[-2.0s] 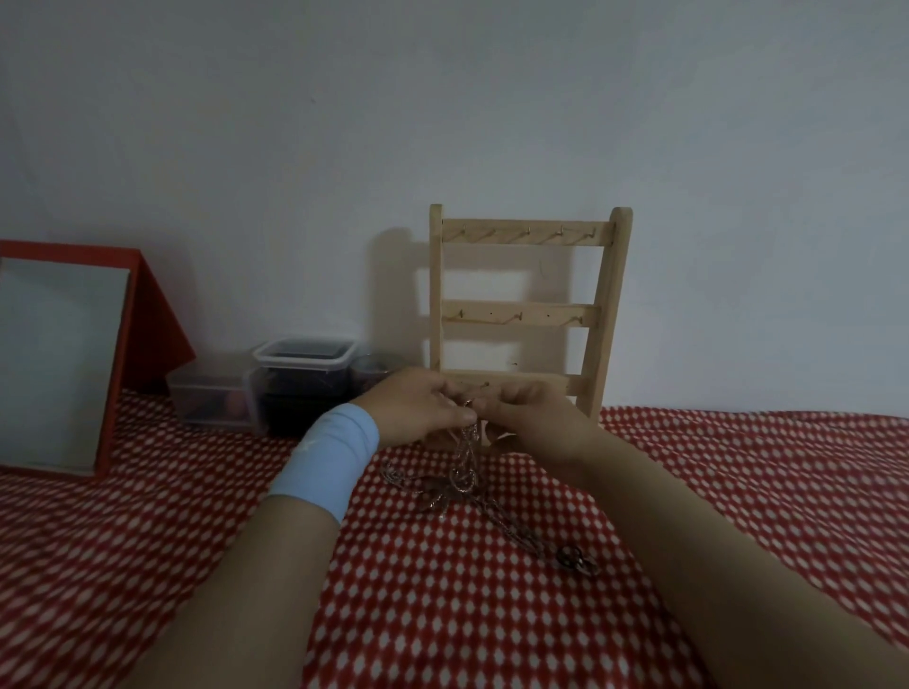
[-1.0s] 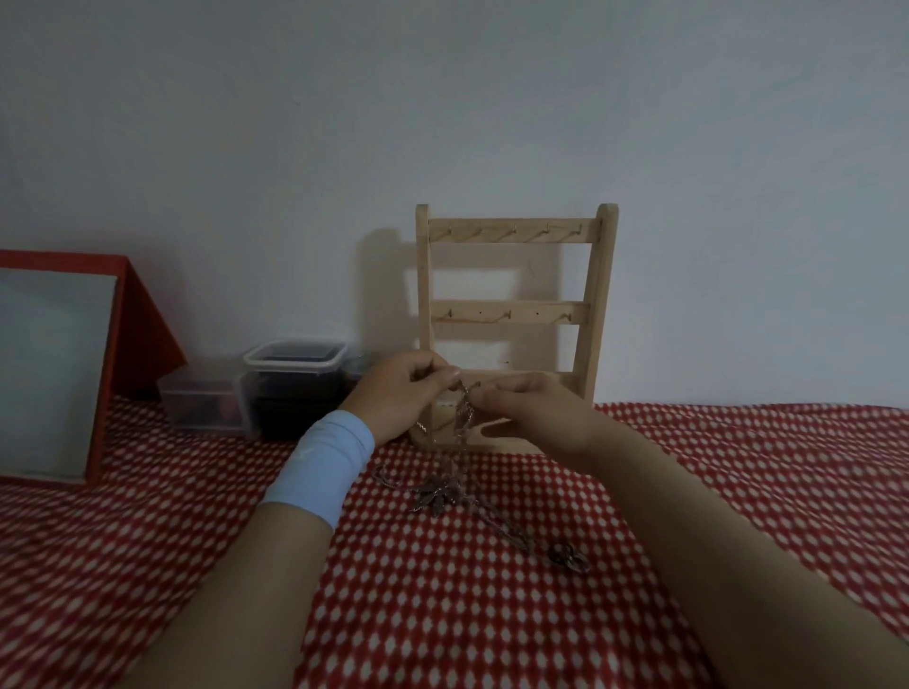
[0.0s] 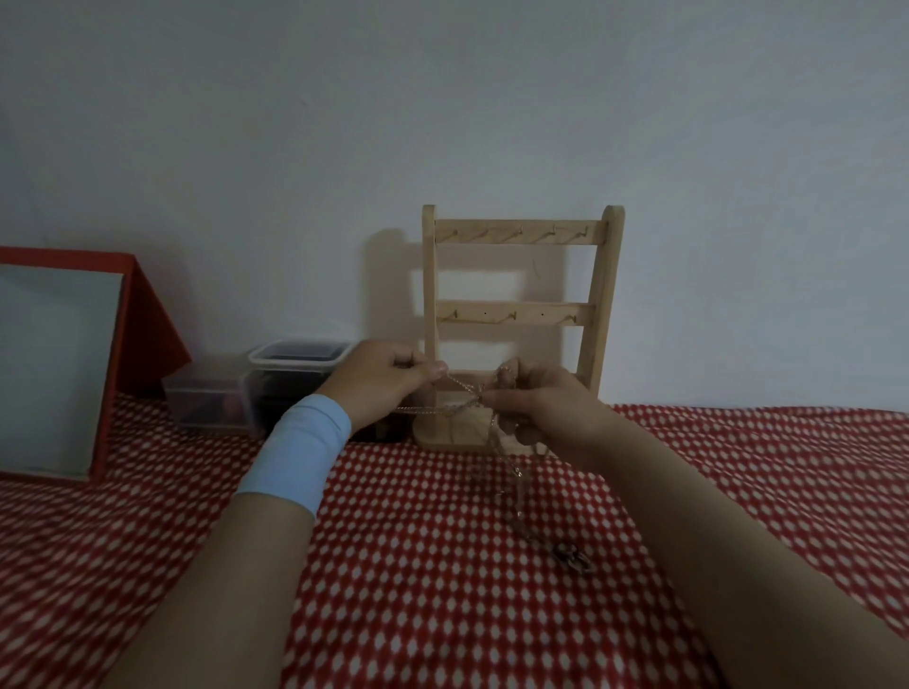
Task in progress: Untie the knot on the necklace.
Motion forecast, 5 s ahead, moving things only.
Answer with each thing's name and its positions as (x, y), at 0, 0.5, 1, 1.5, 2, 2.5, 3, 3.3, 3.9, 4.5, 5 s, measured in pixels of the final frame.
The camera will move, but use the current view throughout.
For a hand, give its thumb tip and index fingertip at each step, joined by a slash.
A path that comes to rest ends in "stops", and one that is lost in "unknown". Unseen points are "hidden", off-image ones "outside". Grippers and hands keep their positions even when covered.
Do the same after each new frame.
tangled metal chain necklaces with pendants: (504, 455) (507, 448) (496, 466) (520, 466) (519, 467) (513, 460) (502, 460) (508, 464) (468, 490) (493, 489) (531, 506)
left hand: (447, 358)/(448, 377) (429, 353)/(424, 373) (460, 368)/(463, 382) (415, 392)/(429, 392) (463, 437)/(467, 416) (444, 394)/(447, 414) (432, 375)/(430, 401) (431, 402)/(420, 433) (344, 516)/(357, 450) (440, 478)/(442, 472) (462, 468)/(469, 459)
right hand: (486, 399)/(500, 397) (485, 401)/(489, 413) (480, 429)/(466, 416) (469, 424)/(467, 446) (474, 403)/(470, 411) (486, 391)/(477, 391) (473, 414)/(482, 427) (477, 404)/(471, 415) (484, 467)/(461, 458) (492, 422)/(492, 435) (464, 498)/(466, 489)

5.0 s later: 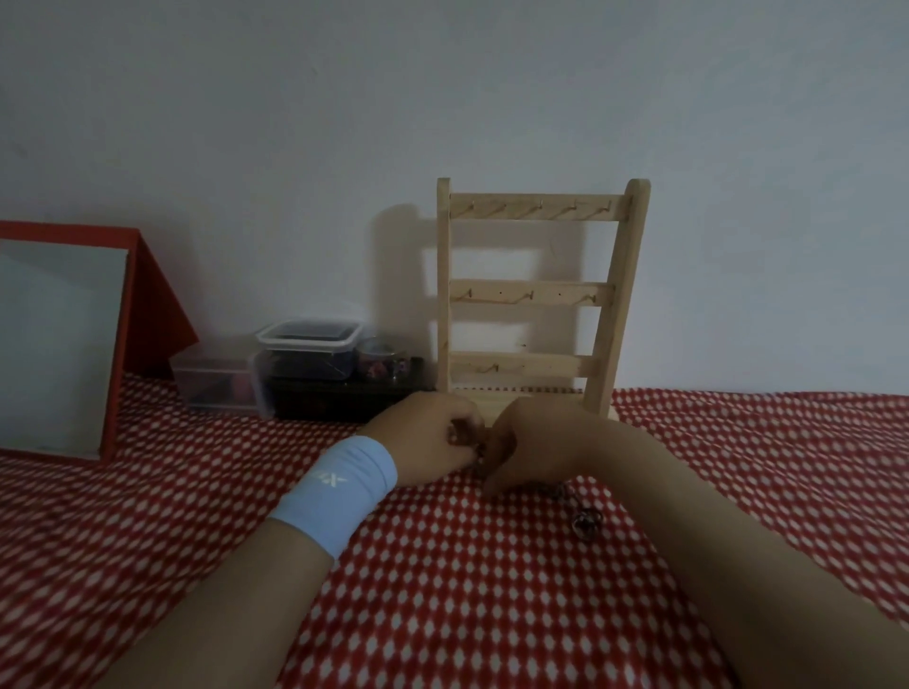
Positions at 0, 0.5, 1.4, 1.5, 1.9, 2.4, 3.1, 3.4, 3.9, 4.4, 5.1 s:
tangled metal chain necklaces with pendants: (547, 490) (499, 456) (493, 464) (492, 464) (486, 467) (485, 467) (486, 467) (477, 466) (485, 464) (478, 458) (469, 452)
left hand: (477, 451)/(484, 441) (459, 404)/(475, 416) (471, 395)/(483, 383) (474, 403)/(484, 392) (468, 390)/(472, 395) (458, 393)/(462, 397) (455, 379)/(464, 388) (449, 366)/(453, 375) (448, 366)/(453, 377) (423, 396)/(431, 394) (373, 403)/(372, 434)
right hand: (479, 481)/(480, 473) (493, 399)/(480, 411) (488, 365)/(483, 397) (484, 366)/(480, 400) (468, 387)/(472, 404) (475, 402)/(470, 397) (472, 383)/(475, 400) (470, 392)/(469, 419) (511, 337)/(512, 359) (509, 351)/(535, 356) (561, 331)/(548, 328)

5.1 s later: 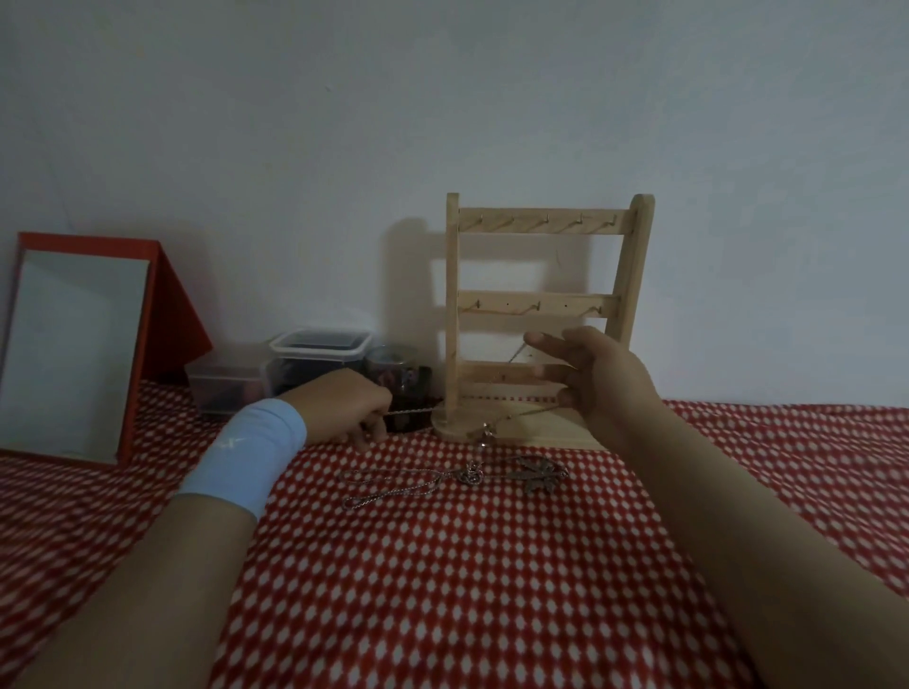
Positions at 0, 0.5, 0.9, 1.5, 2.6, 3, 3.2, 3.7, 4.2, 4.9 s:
tangled metal chain necklaces with pendants: (476, 460) (477, 481) (485, 496) (474, 469) (473, 465) (495, 473) (501, 475) (472, 464) (474, 476) (471, 466)
left hand: (382, 411)/(381, 441) (412, 442)/(412, 445) (467, 510)/(467, 504) (471, 416)/(481, 415) (480, 387)/(484, 391) (492, 421)/(500, 404) (508, 443)/(524, 429) (482, 410)/(496, 429) (489, 422)/(485, 418) (479, 398)/(476, 414)
right hand: (566, 341)/(554, 338) (494, 458)/(511, 496) (499, 486)/(480, 473) (505, 393)/(508, 399) (533, 330)/(525, 340) (521, 348)/(520, 355) (521, 338)/(520, 345) (511, 394)/(498, 405) (495, 396)/(492, 413) (482, 377)/(476, 411)

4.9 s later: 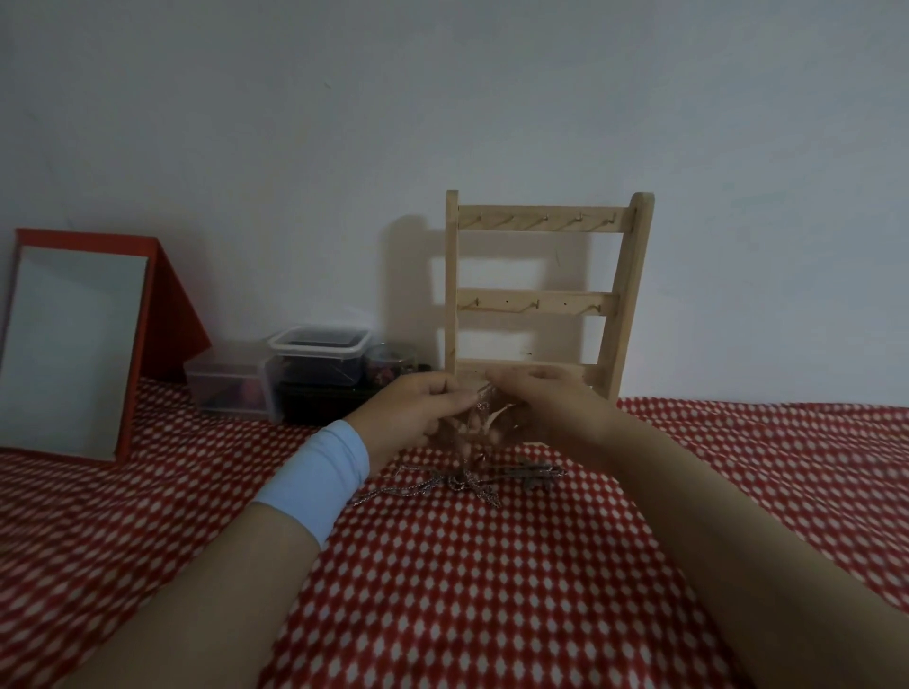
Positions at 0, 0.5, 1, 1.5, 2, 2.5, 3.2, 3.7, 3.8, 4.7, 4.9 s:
tangled metal chain necklaces with pendants: (470, 463) (469, 471) (465, 471) (441, 472) (440, 455) (421, 473) (453, 473) (460, 476) (460, 476) (443, 475) (452, 475)
left hand: (478, 396)/(475, 411) (473, 392)/(480, 411) (462, 381)/(473, 404) (483, 424)/(472, 424) (443, 366)/(447, 394) (411, 417)/(404, 428) (475, 405)/(482, 404) (475, 407)/(491, 429) (474, 409)/(492, 427) (471, 402)/(470, 412) (467, 404)/(467, 423)
right hand: (481, 374)/(475, 409) (488, 402)/(484, 422) (486, 401)/(492, 427) (520, 372)/(533, 369) (533, 348)/(520, 363) (492, 395)/(494, 424) (500, 404)/(491, 427) (493, 414)/(497, 438) (498, 418)/(498, 434) (505, 419)/(507, 426) (508, 397)/(502, 419)

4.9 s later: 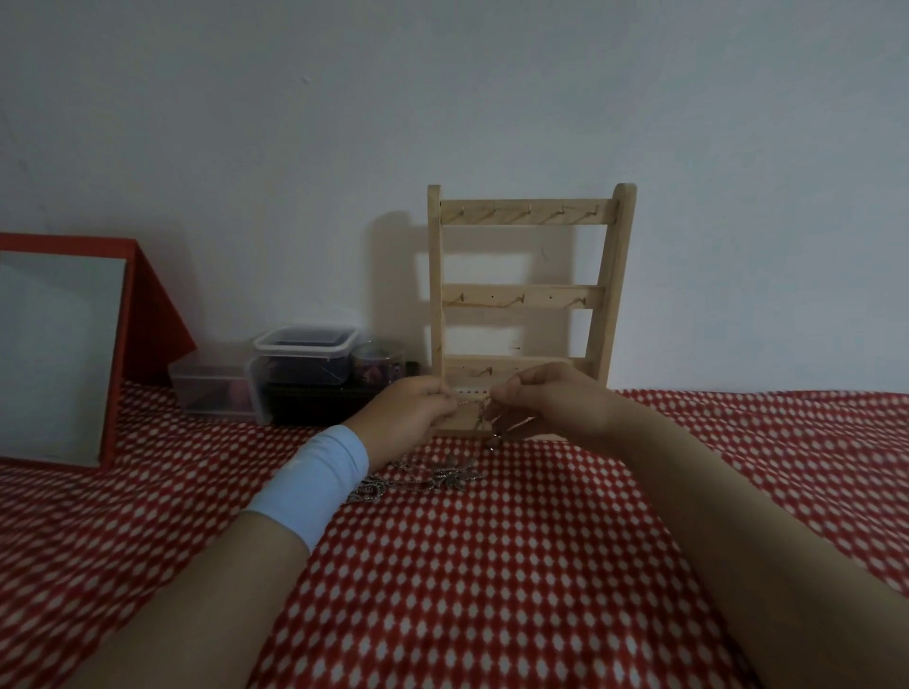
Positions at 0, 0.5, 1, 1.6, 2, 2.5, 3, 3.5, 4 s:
tangled metal chain necklaces with pendants: (440, 472) (498, 504) (453, 493) (450, 483) (456, 487) (487, 513) (441, 492) (451, 498) (426, 478)
left hand: (454, 401)/(454, 419) (469, 491)/(483, 516) (430, 471)/(436, 460) (418, 414)/(433, 431) (431, 454)/(402, 494) (503, 478)/(483, 484) (422, 481)/(443, 467) (473, 472)/(471, 458) (436, 390)/(448, 428)
right hand: (495, 392)/(490, 414) (527, 478)/(543, 497) (462, 472)/(447, 456) (486, 436)/(479, 426) (529, 427)/(540, 426) (490, 470)/(486, 458) (528, 465)/(536, 463) (479, 467)/(474, 468) (466, 428)/(468, 443)

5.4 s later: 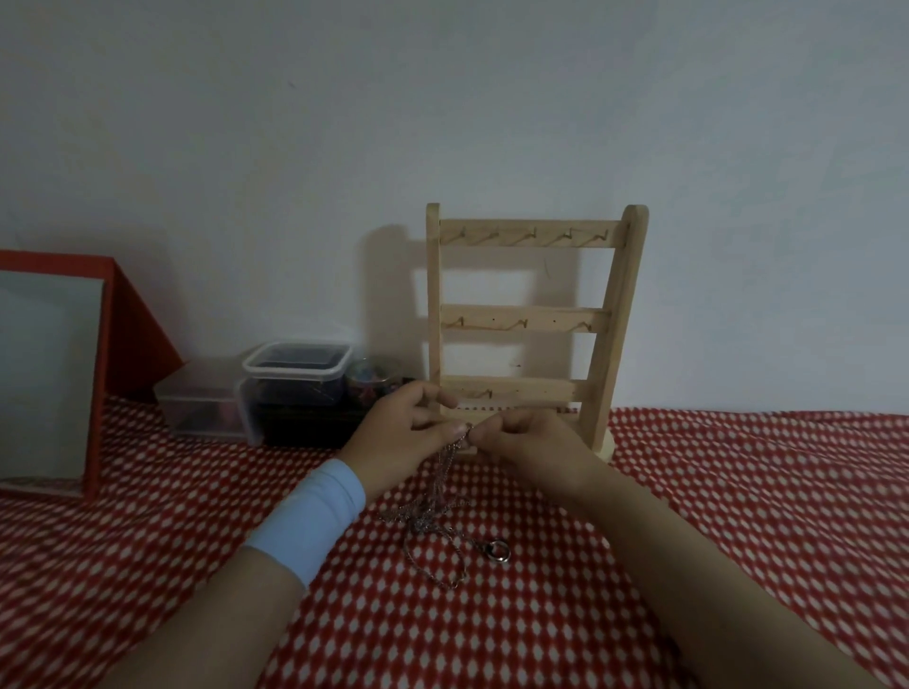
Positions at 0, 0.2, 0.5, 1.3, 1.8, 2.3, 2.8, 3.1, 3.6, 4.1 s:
tangled metal chain necklaces with pendants: (433, 504) (443, 503) (437, 508) (442, 505) (447, 505) (449, 496) (450, 497) (452, 500) (455, 497) (458, 493)
left hand: (464, 425)/(460, 407) (468, 420)/(467, 403) (469, 438)/(469, 419) (460, 422)/(478, 418) (472, 443)/(474, 438) (406, 372)/(407, 393) (341, 385)/(328, 405) (337, 451)/(325, 454) (443, 480)/(439, 484) (446, 426)/(445, 435)
right hand: (479, 431)/(471, 449) (480, 419)/(471, 439) (479, 433)/(469, 447) (479, 441)/(468, 461) (481, 430)/(471, 448) (500, 423)/(487, 446) (516, 391)/(518, 411) (505, 399)/(496, 422) (528, 421)/(509, 428) (513, 480)/(491, 466)

